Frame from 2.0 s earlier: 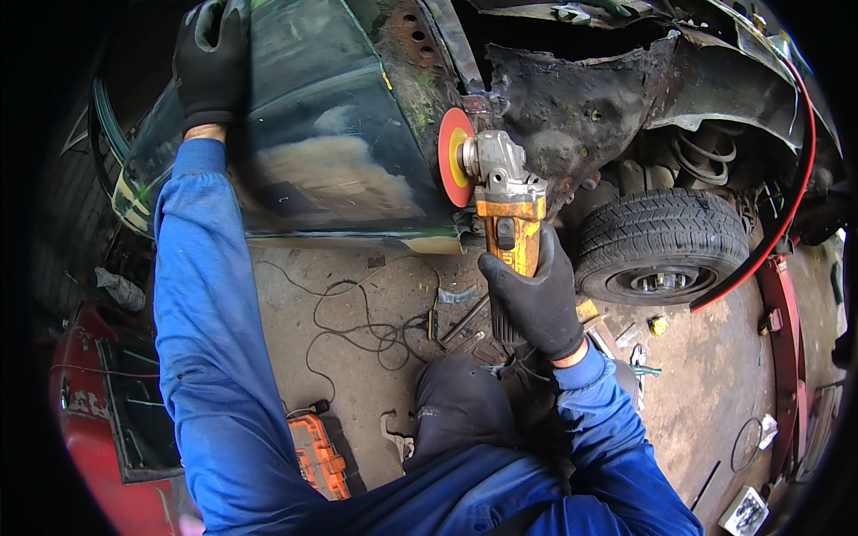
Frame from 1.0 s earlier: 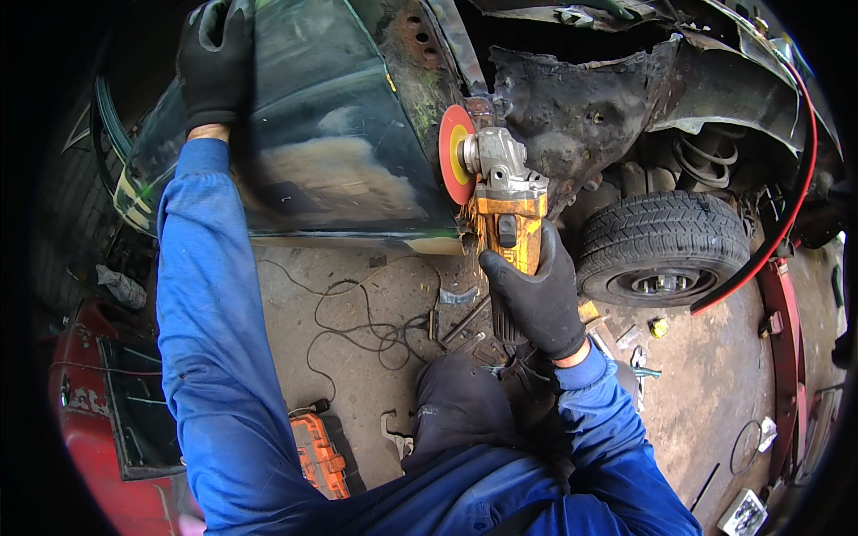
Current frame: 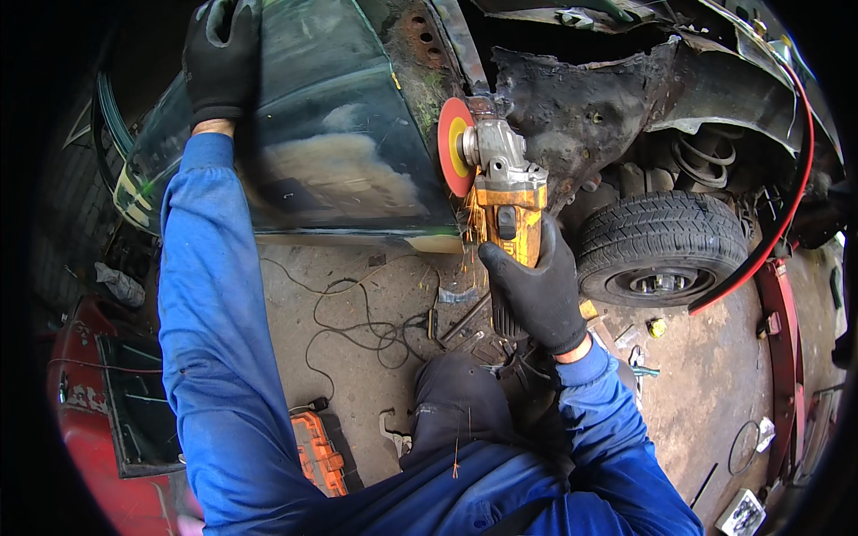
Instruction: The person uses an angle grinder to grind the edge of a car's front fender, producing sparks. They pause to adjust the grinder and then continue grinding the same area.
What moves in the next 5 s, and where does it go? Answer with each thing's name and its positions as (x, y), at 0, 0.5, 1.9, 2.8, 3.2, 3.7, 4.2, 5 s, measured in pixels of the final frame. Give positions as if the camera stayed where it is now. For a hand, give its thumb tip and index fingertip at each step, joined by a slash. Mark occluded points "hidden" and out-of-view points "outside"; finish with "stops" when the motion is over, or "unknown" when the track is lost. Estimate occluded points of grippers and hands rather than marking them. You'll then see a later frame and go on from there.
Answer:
yellow angle grinder with red disc: (507, 201) (510, 203) (509, 209) (512, 225) (517, 214) (517, 213) (518, 215) (509, 200)
right hand: (488, 253)/(507, 220) (485, 256)/(511, 222) (481, 258)/(507, 222) (487, 272)/(507, 243) (491, 262)/(511, 233) (491, 261)/(509, 230) (490, 262)/(510, 228) (485, 250)/(505, 222)

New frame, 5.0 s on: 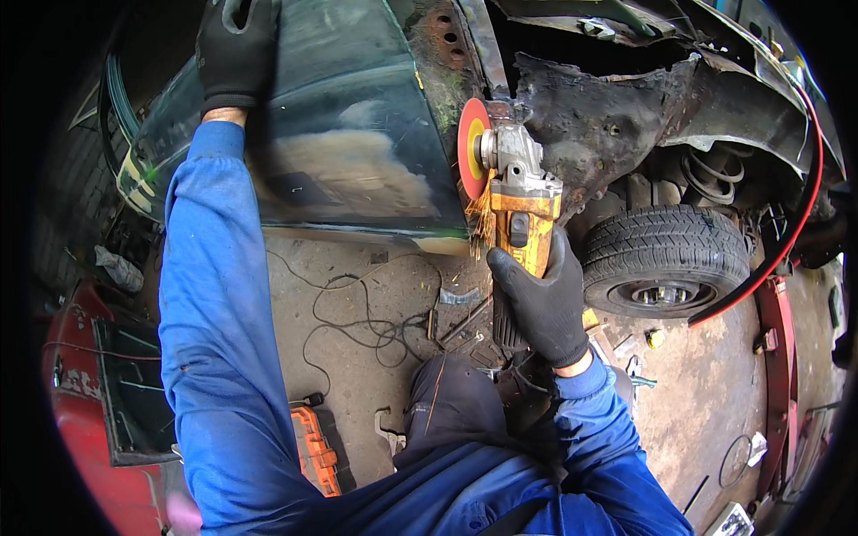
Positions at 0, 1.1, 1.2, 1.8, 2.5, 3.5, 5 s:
yellow angle grinder with red disc: (521, 206) (520, 196) (520, 195) (518, 188) (518, 182) (591, 268) (609, 287)
right hand: (495, 256)/(516, 229) (491, 249)/(515, 221) (491, 248)/(515, 220) (486, 239)/(506, 214) (486, 239)/(509, 211) (559, 308)/(576, 280) (609, 296)/(581, 292)

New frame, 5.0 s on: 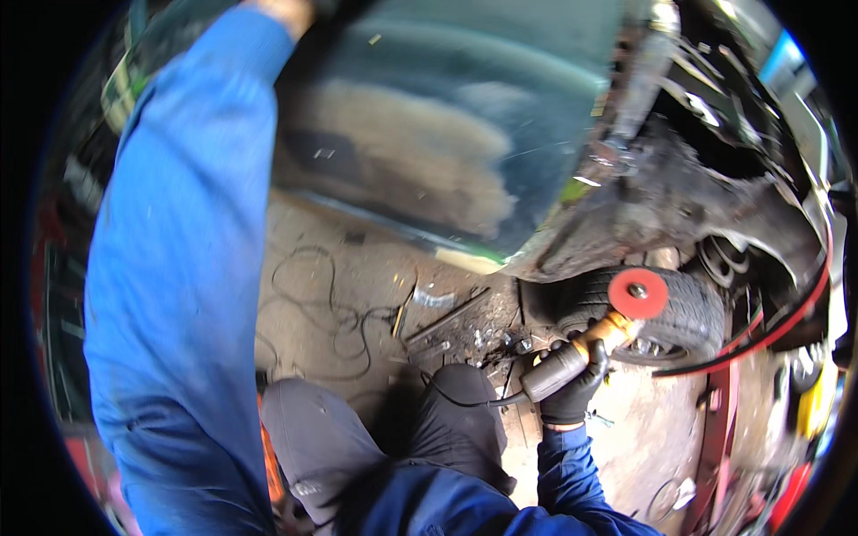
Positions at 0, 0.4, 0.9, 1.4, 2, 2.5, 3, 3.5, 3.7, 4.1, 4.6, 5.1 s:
yellow angle grinder with red disc: (606, 332) (601, 345) (658, 336) (642, 258) (625, 242) (624, 228) (630, 235) (627, 226) stops
right hand: (605, 340)/(578, 331) (579, 353)/(565, 349) (615, 339)/(628, 340) (592, 283)/(622, 267) (568, 276)/(591, 253) (573, 259)/(612, 246) (576, 265)/(620, 252) (577, 272)/(587, 248) (575, 269)/(592, 245) (578, 258)/(618, 244) stops

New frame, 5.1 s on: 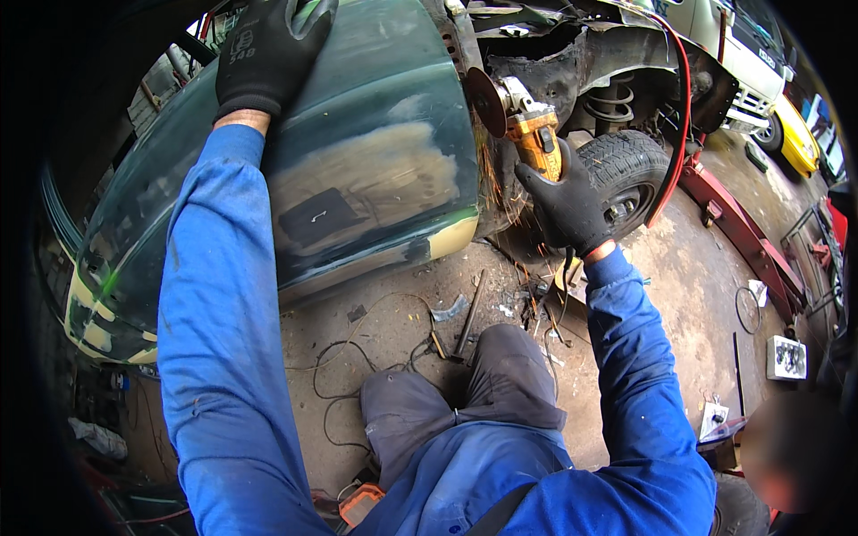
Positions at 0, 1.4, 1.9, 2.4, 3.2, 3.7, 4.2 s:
yellow angle grinder with red disc: (531, 127) (528, 120) (529, 115) (529, 112) (530, 106) stops
right hand: (517, 167)/(537, 142) (521, 166)/(534, 143) (519, 158)/(537, 136) (520, 159)/(537, 135) (522, 155)/(534, 129) (523, 162)/(521, 137) (520, 152)/(532, 121)

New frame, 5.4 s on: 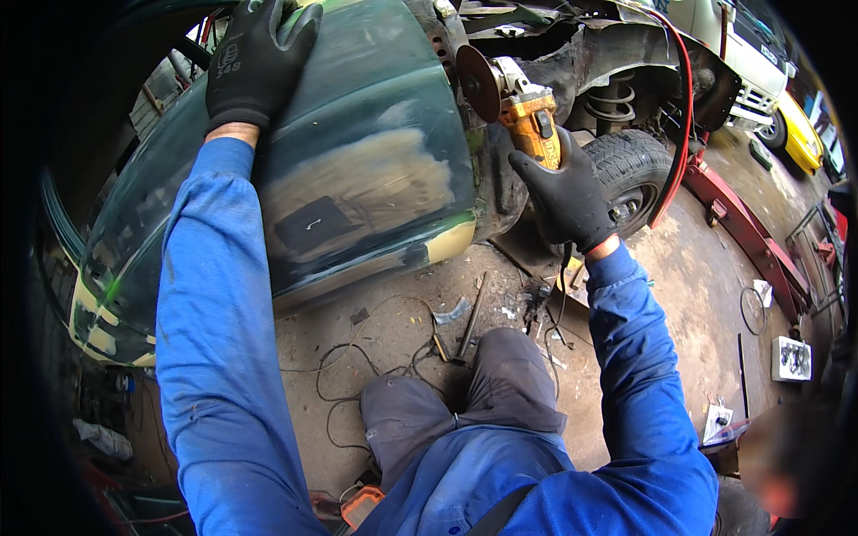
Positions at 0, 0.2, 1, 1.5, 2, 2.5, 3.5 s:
yellow angle grinder with red disc: (527, 110) (526, 106) (526, 102) (525, 100) (528, 106) (527, 110) (529, 92)

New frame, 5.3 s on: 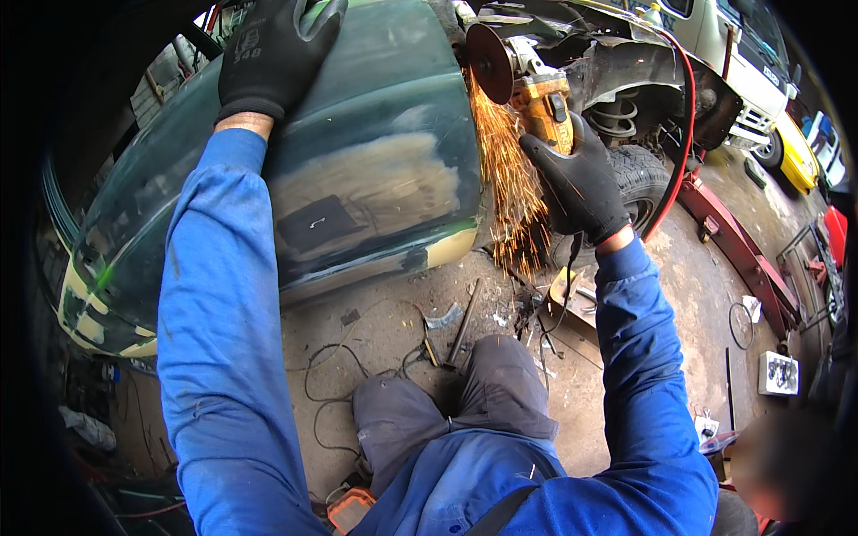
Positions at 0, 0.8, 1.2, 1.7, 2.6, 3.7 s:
yellow angle grinder with red disc: (539, 94) (546, 88) (559, 125) (543, 99) (541, 80) (534, 73)
right hand: (524, 150)/(540, 121) (531, 137)/(542, 120) (546, 168)/(553, 153) (537, 143)/(541, 125) (534, 123)/(539, 102) (530, 119)/(540, 99)

